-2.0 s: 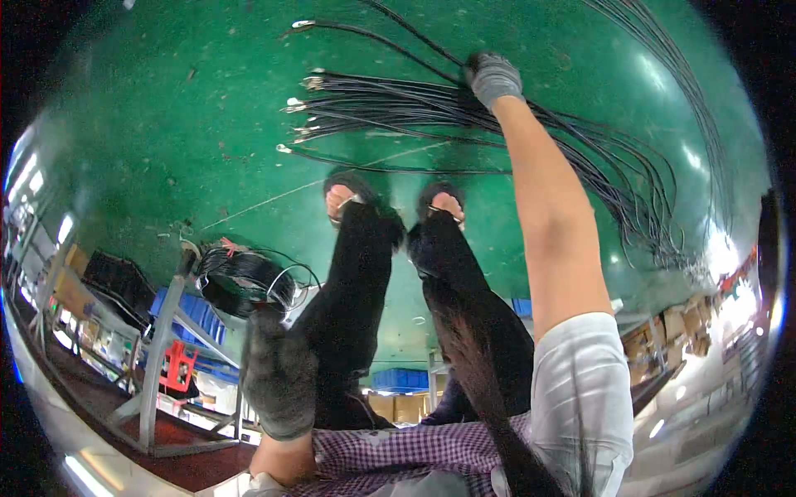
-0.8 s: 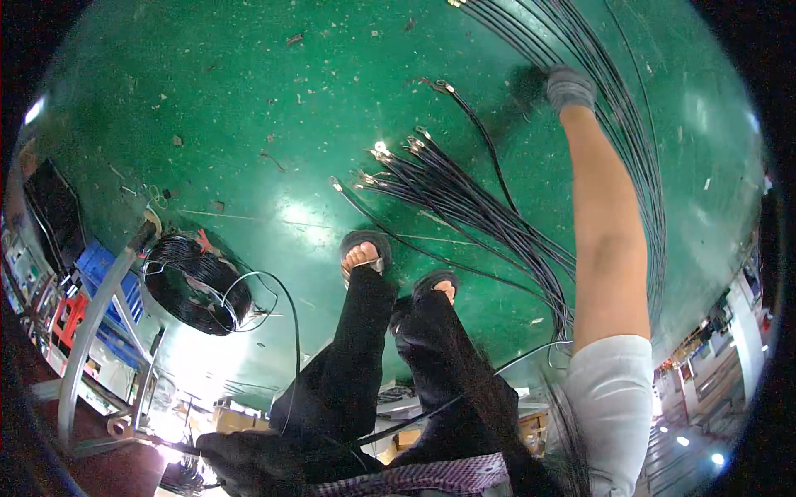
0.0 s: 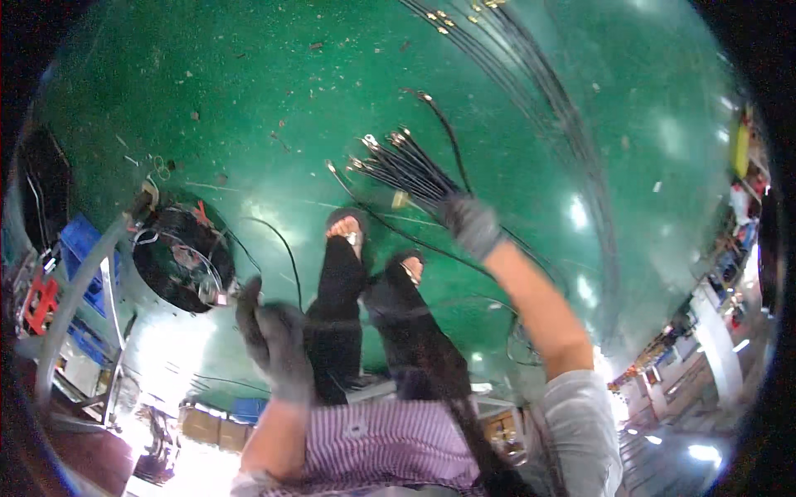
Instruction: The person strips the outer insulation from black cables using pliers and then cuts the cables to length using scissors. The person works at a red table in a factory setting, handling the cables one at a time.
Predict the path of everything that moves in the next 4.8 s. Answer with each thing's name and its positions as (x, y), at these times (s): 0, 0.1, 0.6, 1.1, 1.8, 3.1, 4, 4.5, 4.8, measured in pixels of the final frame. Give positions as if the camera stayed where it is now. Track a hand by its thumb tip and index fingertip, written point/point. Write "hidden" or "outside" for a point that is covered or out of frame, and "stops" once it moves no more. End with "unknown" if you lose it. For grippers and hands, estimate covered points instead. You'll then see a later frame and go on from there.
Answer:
black cable with metal ring terminal: (361, 379) (339, 335) outside hidden hidden hidden hidden hidden hidden
thin gray cable with brass fitting: (400, 200) (410, 290) outside hidden hidden hidden hidden hidden hidden
left hand: (261, 311)/(260, 292) (261, 322)/(266, 305) outside unknown
right hand: (451, 216)/(445, 208) (450, 306)/(447, 302) outside unknown

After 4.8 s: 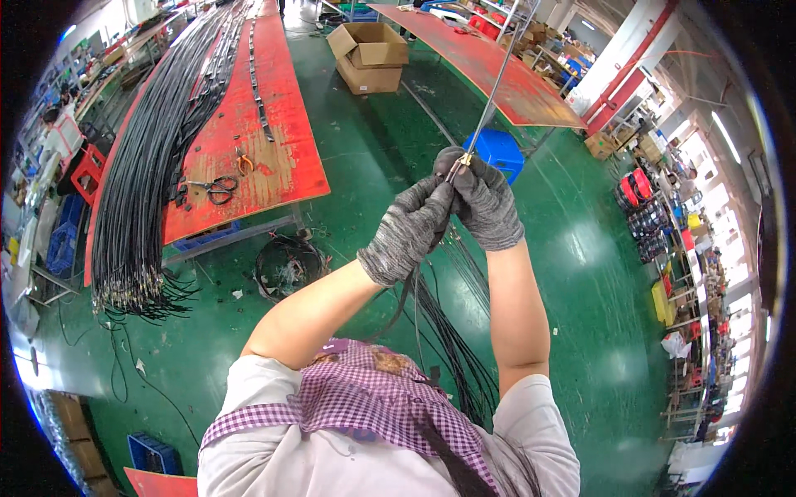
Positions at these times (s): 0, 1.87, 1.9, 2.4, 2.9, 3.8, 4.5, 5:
black cable with metal ring terminal: (405, 292) (242, 200) (238, 197) (229, 179) (248, 195) (271, 218) (263, 210) (261, 220)
thin gray cable with brass fitting: (466, 159) (241, 189) (237, 186) (227, 167) (246, 184) (270, 208) (262, 201) (260, 211)
left hand: (448, 185)/(457, 198) (240, 205)/(239, 198) (235, 200)/(234, 196) (227, 173)/(230, 177) (248, 191)/(254, 196) (280, 219)/(282, 212) (263, 208)/(268, 206) (260, 221)/(265, 215)
right hand: (463, 175)/(445, 168) (182, 198)/(181, 205) (176, 202)/(175, 208) (137, 182)/(140, 215) (264, 181)/(258, 170) (370, 265)/(377, 268) (364, 285)/(369, 282) (360, 292)/(365, 291)

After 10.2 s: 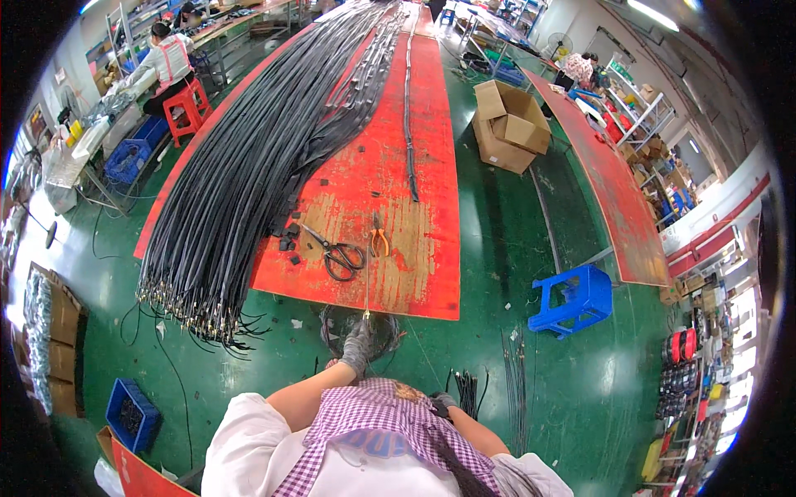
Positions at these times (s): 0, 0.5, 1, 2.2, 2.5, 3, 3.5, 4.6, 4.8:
black cable with metal ring terminal: (366, 326) (346, 319) (327, 333) (335, 327) (374, 325) (410, 358) (422, 369) (435, 384) (438, 383)
thin gray cable with brass fitting: (367, 314) (348, 308) (328, 322) (336, 317) (376, 314) (412, 345) (424, 358) (442, 365) (444, 366)
left hand: (369, 335)/(374, 325) (330, 333)/(332, 324) (327, 342)/(330, 332) (335, 330)/(341, 332) (373, 324)/(379, 329) (412, 362)/(415, 355) (424, 368)/(429, 371) (433, 379)/(435, 370) (433, 378)/(434, 371)
right hand: (425, 412)/(429, 404) (401, 373)/(401, 369) (363, 270)/(382, 243) (349, 348)/(353, 336) (360, 377)/(356, 367) (401, 407)/(399, 398) (417, 407)/(411, 396) (447, 376)/(446, 373) (446, 375)/(443, 373)

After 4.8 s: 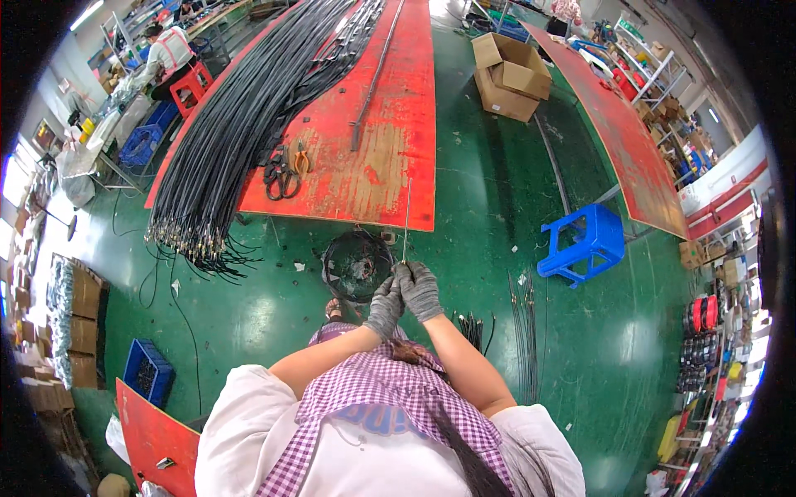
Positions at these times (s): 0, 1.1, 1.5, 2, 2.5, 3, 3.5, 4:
black cable with metal ring terminal: (398, 283) (376, 275) (298, 231) (291, 229) (312, 218) (308, 229) (303, 233) (319, 215)
thin gray cable with brass fitting: (404, 263) (382, 260) (294, 215) (292, 222) (315, 211) (309, 221) (303, 224) (321, 206)
pull wire with green string loop: hidden (346, 171) (346, 171) (357, 169) (362, 205) (355, 208) (354, 204) (351, 192)
left hand: (396, 281)/(399, 274) (369, 284)/(373, 270) (296, 223)/(303, 231) (292, 230)/(296, 233) (311, 217)/(315, 220) (310, 229)/(315, 234) (302, 231)/(308, 235) (319, 212)/(325, 218)
right hand: (400, 267)/(400, 268) (384, 265)/(381, 265) (370, 236)/(375, 237) (356, 183)/(364, 185) (358, 223)/(358, 225) (354, 222)/(357, 227) (353, 216)/(353, 220) (346, 260)/(346, 249)

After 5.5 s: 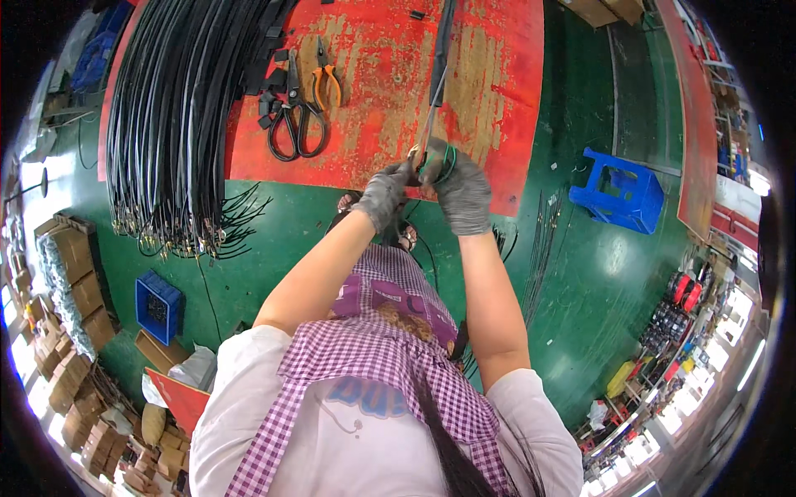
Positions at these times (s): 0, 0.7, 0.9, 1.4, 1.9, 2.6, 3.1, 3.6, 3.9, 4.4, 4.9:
black cable with metal ring terminal: (405, 171) (339, 241) (342, 258) (384, 195) (435, 246) (456, 299) (465, 285) (458, 224) (455, 216) (453, 182) (446, 179)
thin gray cable with brass fitting: (414, 154) (347, 224) (348, 230) (399, 180) (452, 243) (478, 291) (467, 271) (460, 211) (457, 204) (456, 168) (453, 107)
long black sleeve tube: (442, 52) (442, 52) (442, 52) (442, 52) (442, 52) (442, 52) (442, 52) (489, 62) (480, 51) (479, 42) (471, 32)
pull wire with green string loop: (442, 152) (400, 143) (393, 140) (395, 161) (417, 184) (486, 203) (469, 188) (445, 181) (441, 171) (443, 125) (443, 125)
left hand: (406, 178)/(408, 171) (339, 238)/(343, 246) (339, 243)/(345, 251) (386, 199)/(391, 204) (433, 246)/(448, 232) (453, 316)/(463, 298) (443, 123)/(447, 118) (474, 76)/(474, 83) (469, 69)/(466, 77) (469, 61)/(463, 74) (464, 42)/(462, 55)
right hand: (451, 161)/(435, 154) (398, 150)/(398, 136) (388, 151)/(387, 135) (391, 203)/(391, 187) (456, 246)/(446, 237) (455, 307)/(453, 279) (467, 294)/(453, 301) (460, 222)/(446, 238) (454, 213)/(442, 229) (451, 181)/(441, 195) (450, 115)/(437, 133)

